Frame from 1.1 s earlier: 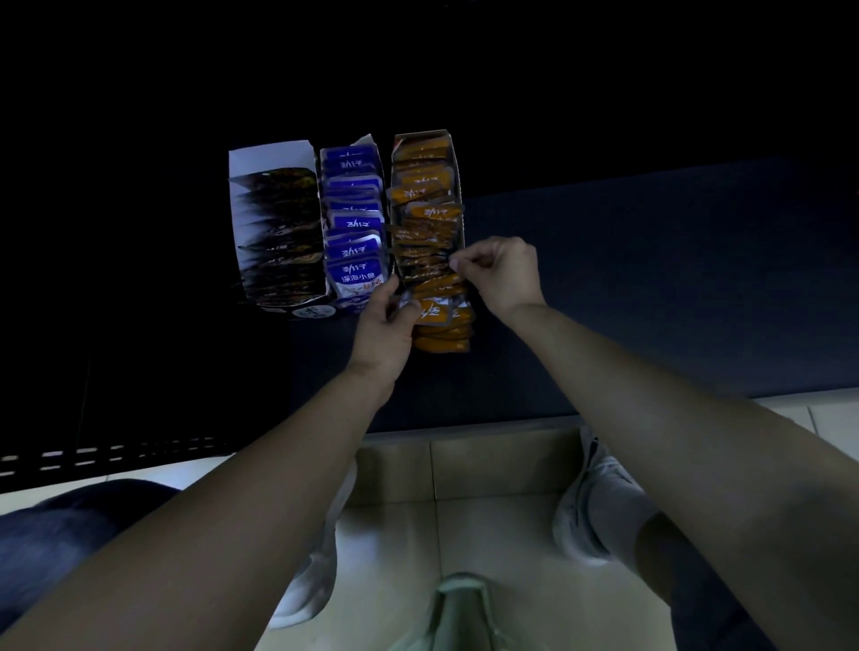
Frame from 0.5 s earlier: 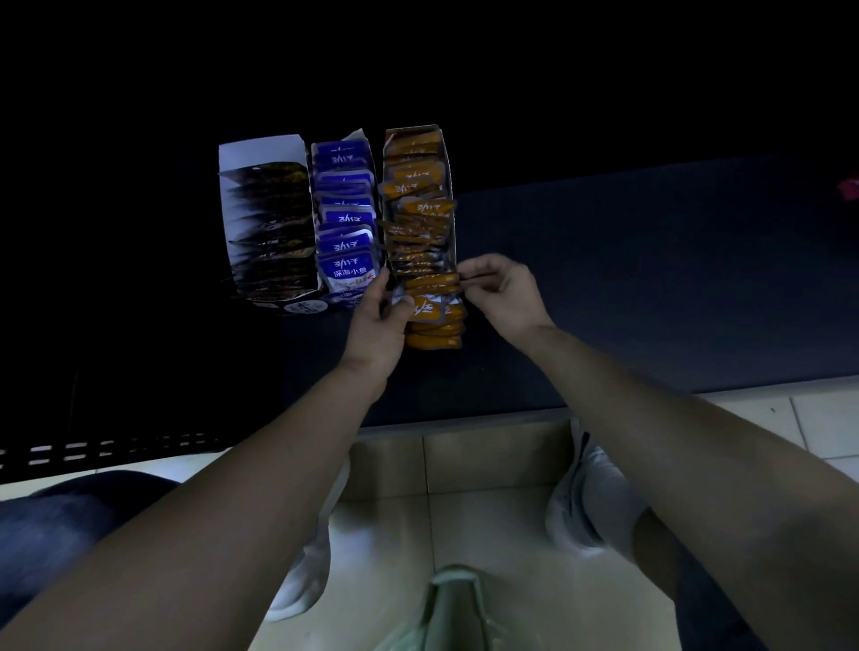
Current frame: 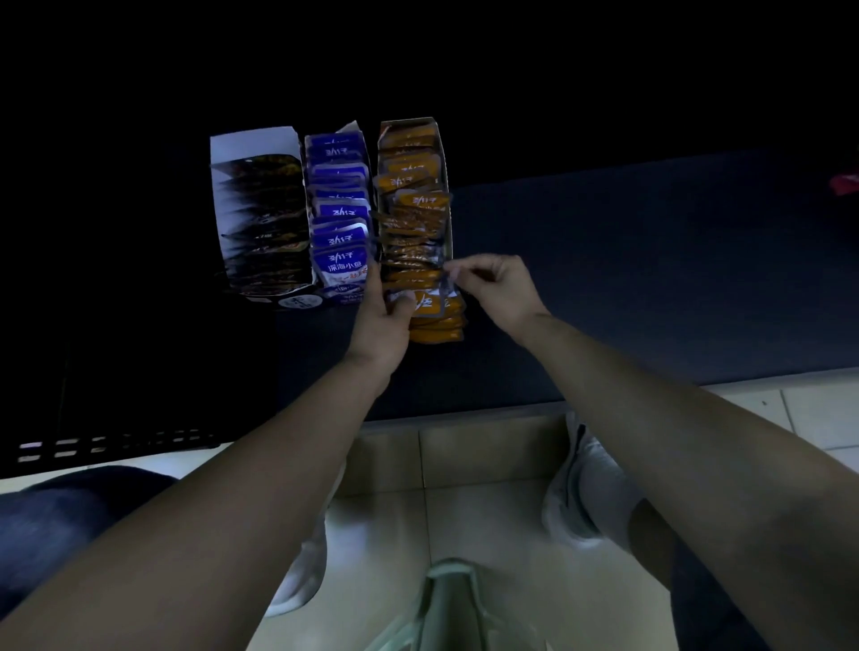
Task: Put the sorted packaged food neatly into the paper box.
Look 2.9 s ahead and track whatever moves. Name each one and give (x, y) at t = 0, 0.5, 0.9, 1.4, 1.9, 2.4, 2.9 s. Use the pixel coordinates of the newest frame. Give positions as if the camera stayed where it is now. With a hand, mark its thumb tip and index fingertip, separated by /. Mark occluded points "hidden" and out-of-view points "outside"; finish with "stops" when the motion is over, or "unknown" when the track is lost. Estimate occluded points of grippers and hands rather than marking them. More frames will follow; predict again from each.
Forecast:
left hand: (410, 291)/(380, 252) (408, 285)/(396, 266) (410, 286)/(395, 271) (421, 298)/(406, 273) (419, 302)/(410, 286) (414, 303)/(401, 286) (405, 307)/(392, 293)
right hand: (454, 273)/(445, 267) (440, 297)/(416, 300) (449, 275)/(421, 285) (436, 294)/(440, 267) (425, 320)/(436, 281) (410, 317)/(446, 279) (420, 320)/(454, 297)

